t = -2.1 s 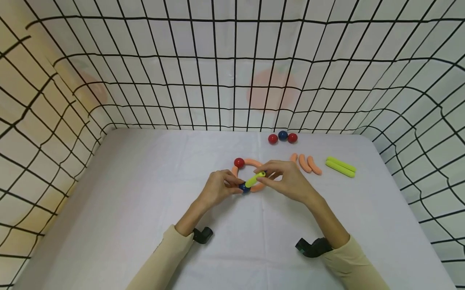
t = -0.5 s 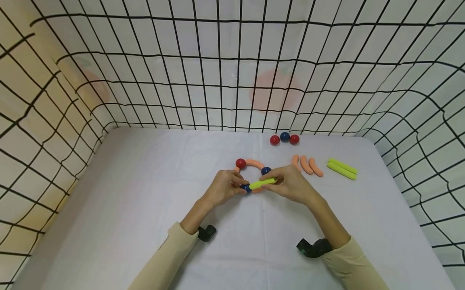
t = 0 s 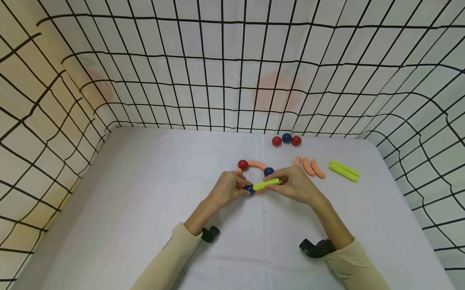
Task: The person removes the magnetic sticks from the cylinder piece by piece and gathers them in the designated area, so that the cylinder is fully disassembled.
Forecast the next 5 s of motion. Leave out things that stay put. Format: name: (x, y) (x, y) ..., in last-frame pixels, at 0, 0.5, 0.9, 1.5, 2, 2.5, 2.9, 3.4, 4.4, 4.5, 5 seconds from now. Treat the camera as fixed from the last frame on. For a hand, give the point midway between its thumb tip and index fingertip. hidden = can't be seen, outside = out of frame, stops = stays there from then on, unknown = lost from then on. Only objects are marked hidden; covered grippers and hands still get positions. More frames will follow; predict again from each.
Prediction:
lime green straight stick: (267, 184) (301, 168) (333, 169) (345, 177) stops
blue ball: (250, 189) (250, 189) (250, 189) (251, 190) (250, 190) (250, 193) (246, 196) stops
blue ball: (269, 172) (269, 172) (269, 172) (269, 172) (269, 172) (269, 172) (268, 181) (267, 184) hidden hidden hidden
right hand: (270, 184) (303, 168) (334, 168) (348, 177) (349, 179) (348, 177) (334, 168) (292, 175) (257, 194) (256, 196) (253, 199)

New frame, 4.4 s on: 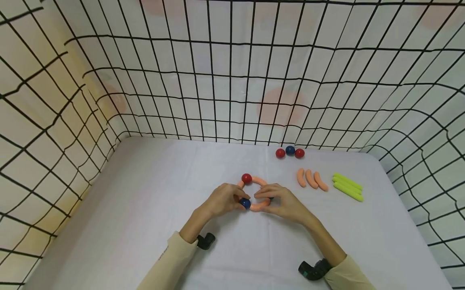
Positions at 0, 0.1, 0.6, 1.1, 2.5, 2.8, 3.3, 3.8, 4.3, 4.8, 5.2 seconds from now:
blue ball: (246, 203) (245, 203) (247, 203) (247, 204) (251, 206) (252, 206) (253, 206) (261, 198) (278, 177) (273, 151) (269, 149)
blue ball: hidden hidden hidden hidden hidden hidden (273, 183) (273, 183) (270, 185) (266, 186) (263, 184)
red ball: (246, 179) (246, 179) (246, 179) (246, 179) (246, 179) (246, 179) (246, 179) (247, 180) (243, 179) (240, 181) (237, 179)
peach curved stick: (259, 206) (259, 206) (260, 207) (261, 207) (269, 204) (270, 202) (270, 202) (270, 202) (267, 201) (263, 202) (261, 199)
peach curved stick: (259, 180) (259, 180) (259, 180) (259, 180) (259, 180) (259, 180) (259, 180) (261, 178) (257, 178) (253, 179) (251, 177)
peach curved stick: (240, 184) (240, 184) (240, 184) (240, 184) (244, 188) (244, 188) (243, 189) (242, 189) (237, 188) (233, 190) (231, 188)
left hand: (250, 204) (251, 204) (253, 205) (253, 205) (250, 202) (251, 203) (251, 203) (249, 202) (244, 201) (240, 203) (237, 200)
right hand: (261, 204) (259, 205) (256, 208) (256, 209) (264, 206) (258, 205) (254, 207) (264, 200) (280, 177) (277, 150) (272, 148)

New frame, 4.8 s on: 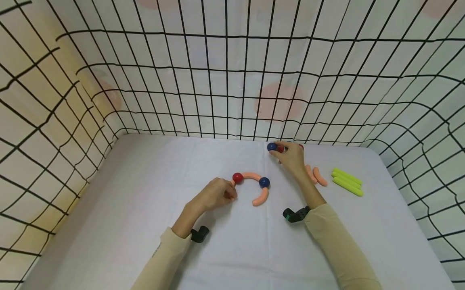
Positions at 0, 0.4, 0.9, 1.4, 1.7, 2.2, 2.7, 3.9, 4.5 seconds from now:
blue ball: (264, 183) (262, 180) (262, 180) (262, 180) (262, 180) (262, 180) (261, 181) (250, 187) (249, 186)
red ball: (238, 178) (235, 176) (235, 176) (235, 176) (235, 176) hidden hidden (238, 213) (240, 214)
peach curved stick: (262, 198) (259, 195) (259, 195) (259, 195) (259, 195) (259, 195) (258, 197) (263, 192) (263, 189)
peach curved stick: (251, 176) (249, 173) (249, 173) (249, 173) (249, 173) (253, 175) hidden (237, 200) (239, 200)
peach curved stick: (231, 187) (229, 184) (229, 185) (229, 184) (229, 187) (230, 192) (230, 197) (250, 227) (254, 227)
left hand: (238, 199) (236, 197) (235, 197) (236, 198) (239, 195) (257, 180) (266, 180) (257, 188) (255, 187)
right hand: (275, 146) (271, 143) (271, 145) (272, 144) (276, 148) (273, 173) (269, 185) (263, 191) (265, 187)

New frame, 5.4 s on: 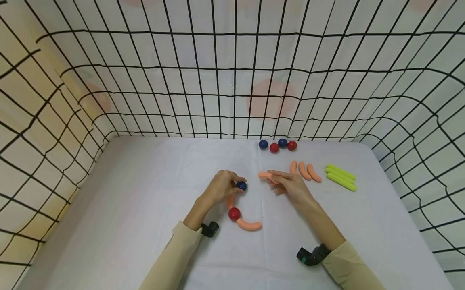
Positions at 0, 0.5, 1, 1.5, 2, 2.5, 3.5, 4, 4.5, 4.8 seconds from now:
blue ball: (242, 185) (242, 185) (242, 186) (244, 187) (247, 188) (246, 187) (255, 187) (255, 187) (256, 181) (250, 176)
red ball: (234, 213) (234, 213) (234, 213) (234, 213) (234, 213) (235, 213) (227, 189) (228, 188) (231, 192) (233, 197)
peach curved stick: (267, 176) (287, 165) (283, 168) stops
peach curved stick: (231, 201) (231, 201) (231, 201) (231, 201) (231, 201) (231, 201) (241, 184) (241, 183) (243, 181) (238, 182)
peach curved stick: (248, 226) (248, 226) (248, 226) (248, 226) (248, 226) (248, 226) (223, 208) (223, 206) (232, 210) (242, 213)
left hand: (248, 186) (247, 187) (247, 186) (248, 188) (247, 192) (244, 203) (235, 189) (235, 188) (238, 191) (240, 196)
right hand: (274, 174) (287, 163) (285, 167) (285, 168) (276, 168) (248, 185) (255, 187) (255, 188) (257, 180) (256, 178)

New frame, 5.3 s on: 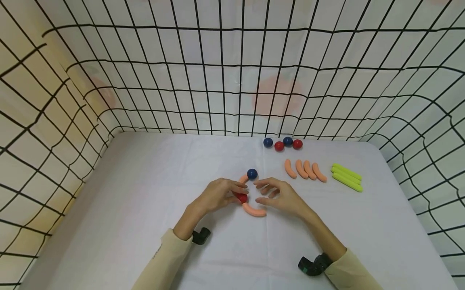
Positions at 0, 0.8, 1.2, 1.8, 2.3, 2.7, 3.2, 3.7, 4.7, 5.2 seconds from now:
blue ball: (252, 174) (252, 174) (252, 174) (252, 174) (255, 179) (255, 184) (254, 184) (252, 185) (259, 153) (256, 138)
red ball: (242, 197) (242, 198) (241, 198) (242, 198) (238, 200) (233, 201) (232, 201) (231, 205) (227, 205) (227, 205)
peach curved stick: (243, 180) (243, 180) (243, 180) (243, 180) (242, 185) (241, 187) (240, 188) (239, 187) stops
peach curved stick: (254, 212) (258, 211) (278, 178) (283, 169) stops
left hand: (247, 197) (248, 199) (249, 199) (248, 199) (244, 202) (240, 204) (242, 183) (249, 185) (246, 186) (245, 186)
right hand: (258, 192) (264, 210) (283, 180) (288, 171) (289, 172) (277, 170) (255, 183) (253, 183) (261, 153) (258, 136)

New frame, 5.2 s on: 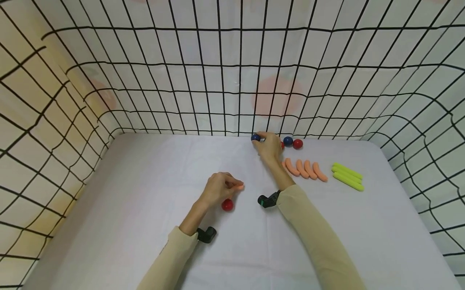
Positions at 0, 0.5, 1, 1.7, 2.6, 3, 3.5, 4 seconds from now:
red ball: (227, 205) (227, 205) (228, 206) (228, 200) (227, 199) (232, 174) (242, 143) (242, 140)
peach curved stick: (236, 189) (236, 189) (234, 192) (240, 193) (261, 179) (265, 179) stops
left hand: (246, 186) (246, 186) (238, 195) (234, 200) (232, 200) (238, 173) (246, 143) (245, 140)
right hand: (258, 136) (259, 136) (242, 180) (241, 193) (268, 174) (273, 176) stops

